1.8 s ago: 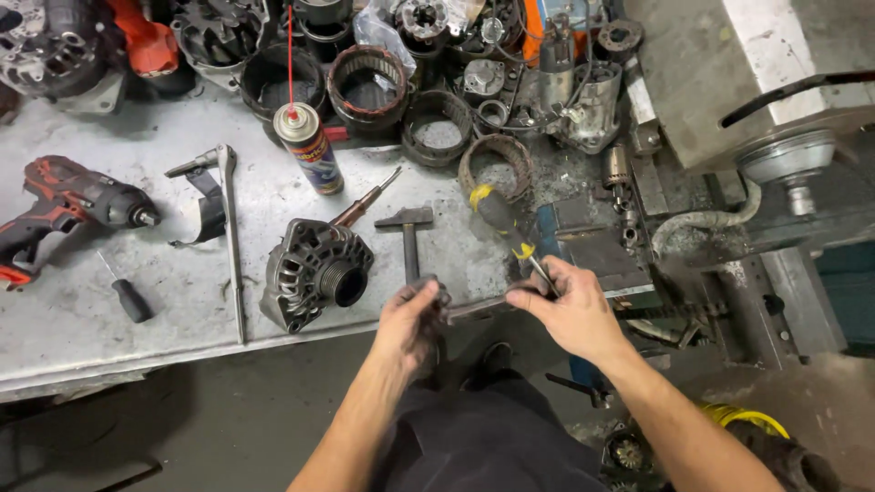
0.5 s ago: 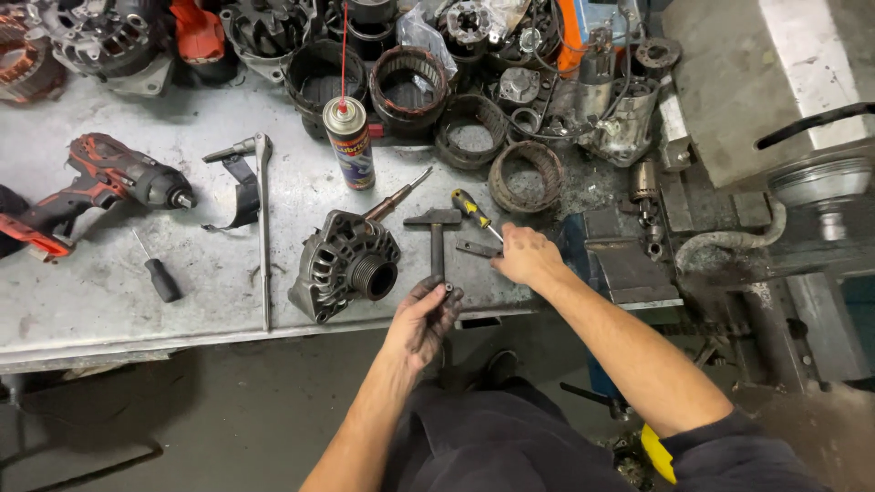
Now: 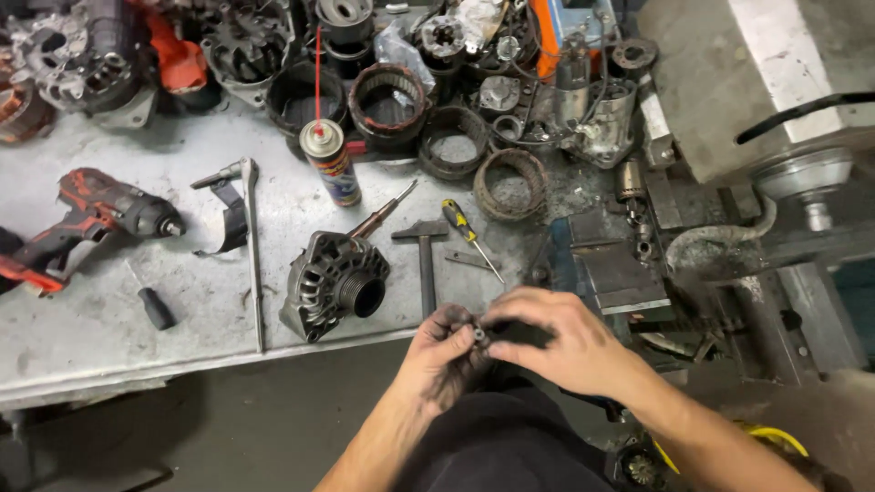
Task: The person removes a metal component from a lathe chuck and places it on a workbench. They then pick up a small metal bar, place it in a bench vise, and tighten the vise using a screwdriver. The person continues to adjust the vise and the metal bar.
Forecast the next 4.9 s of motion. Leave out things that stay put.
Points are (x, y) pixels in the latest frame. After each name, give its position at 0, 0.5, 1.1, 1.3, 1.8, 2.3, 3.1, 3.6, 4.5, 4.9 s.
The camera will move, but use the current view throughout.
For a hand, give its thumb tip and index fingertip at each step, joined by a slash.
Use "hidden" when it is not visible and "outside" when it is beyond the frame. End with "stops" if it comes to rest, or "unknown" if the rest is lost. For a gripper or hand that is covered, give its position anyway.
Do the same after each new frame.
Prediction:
yellow and black screwdriver: (469, 234) (469, 234) (469, 234) (469, 234) (469, 234) (469, 234) (469, 234) (469, 234) (706, 332) (698, 329)
small metal screw: (479, 335) hidden hidden hidden hidden hidden hidden hidden (772, 383) (772, 383)
left hand: (466, 332)/(463, 318) (606, 384)/(601, 373) (584, 382)/(581, 382) (585, 373)/(583, 373) (582, 371)/(579, 372) (576, 370)/(571, 370) (568, 372)/(560, 375) (523, 301)/(504, 305) (697, 323)/(681, 309) (695, 321)/(677, 308)
right hand: (494, 351)/(487, 320) (661, 373)/(661, 356) (718, 404)/(723, 392) (717, 419)/(727, 412) (718, 444)/(730, 435) (720, 444)/(746, 445) (694, 424)/(688, 416) (707, 422)/(702, 409) (713, 287)/(699, 258) (697, 293)/(684, 272)

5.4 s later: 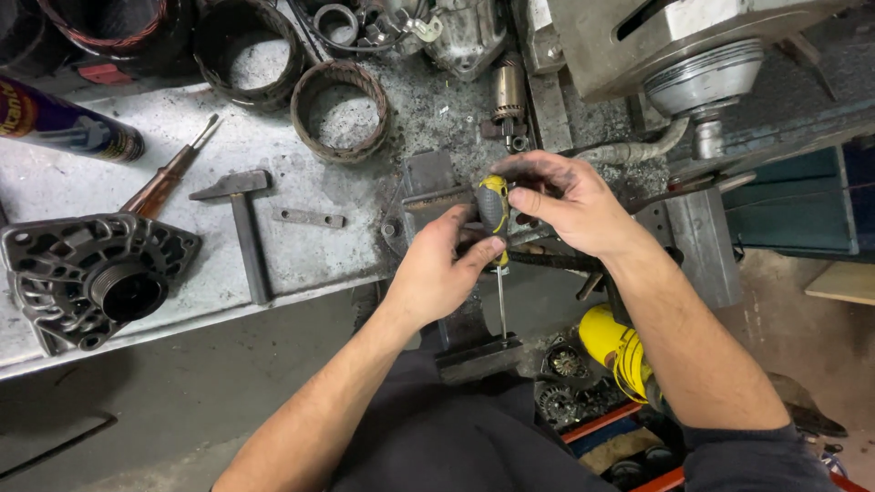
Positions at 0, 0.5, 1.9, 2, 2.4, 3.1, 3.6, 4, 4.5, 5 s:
yellow and black screwdriver: (499, 251) (505, 251) (503, 245) (505, 244) (501, 238) (428, 254) (390, 283) (404, 296) (421, 322) (420, 279)
left hand: (500, 241)/(492, 222) (511, 242)/(483, 228) (519, 226)/(466, 190) (520, 223)/(470, 185) (512, 220)/(461, 189) (471, 377)/(437, 340) (466, 376)/(437, 356) (463, 368)/(396, 351) (351, 387)/(350, 369) (416, 326)/(403, 320)
right hand: (512, 198)/(500, 173) (505, 194)/(489, 183) (468, 195)/(494, 179) (462, 192)/(502, 175) (460, 188)/(484, 155) (422, 201)/(432, 178) (414, 240)/(384, 237) (433, 249)/(394, 227) (435, 266)/(412, 253) (439, 250)/(428, 225)

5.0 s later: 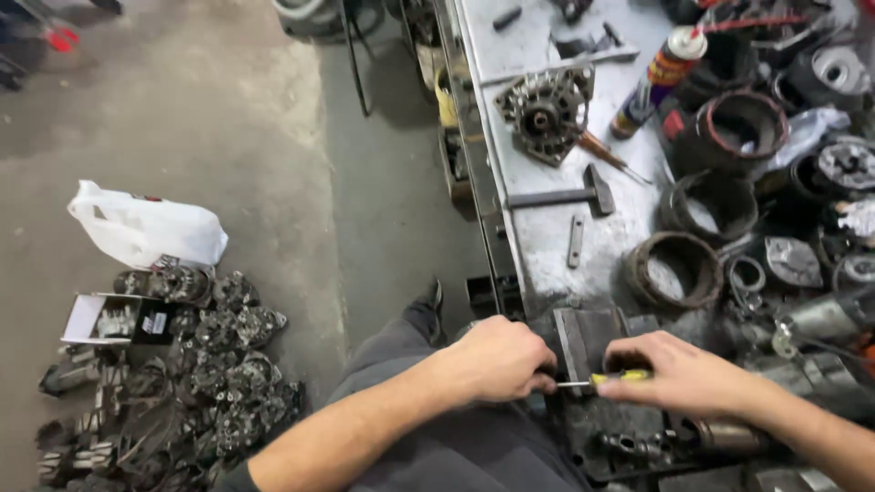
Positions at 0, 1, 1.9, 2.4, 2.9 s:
yellow and black screwdriver: (604, 380) (617, 365) (592, 326) (597, 350) (600, 346)
left hand: (544, 386)/(536, 373) (536, 391)/(534, 375) (543, 365)/(525, 335) (538, 370)/(528, 357) (532, 362)/(526, 353)
right hand: (608, 391)/(619, 377) (666, 368)/(654, 337) (632, 314)/(629, 287) (662, 366)/(635, 312) (641, 318)/(631, 324)

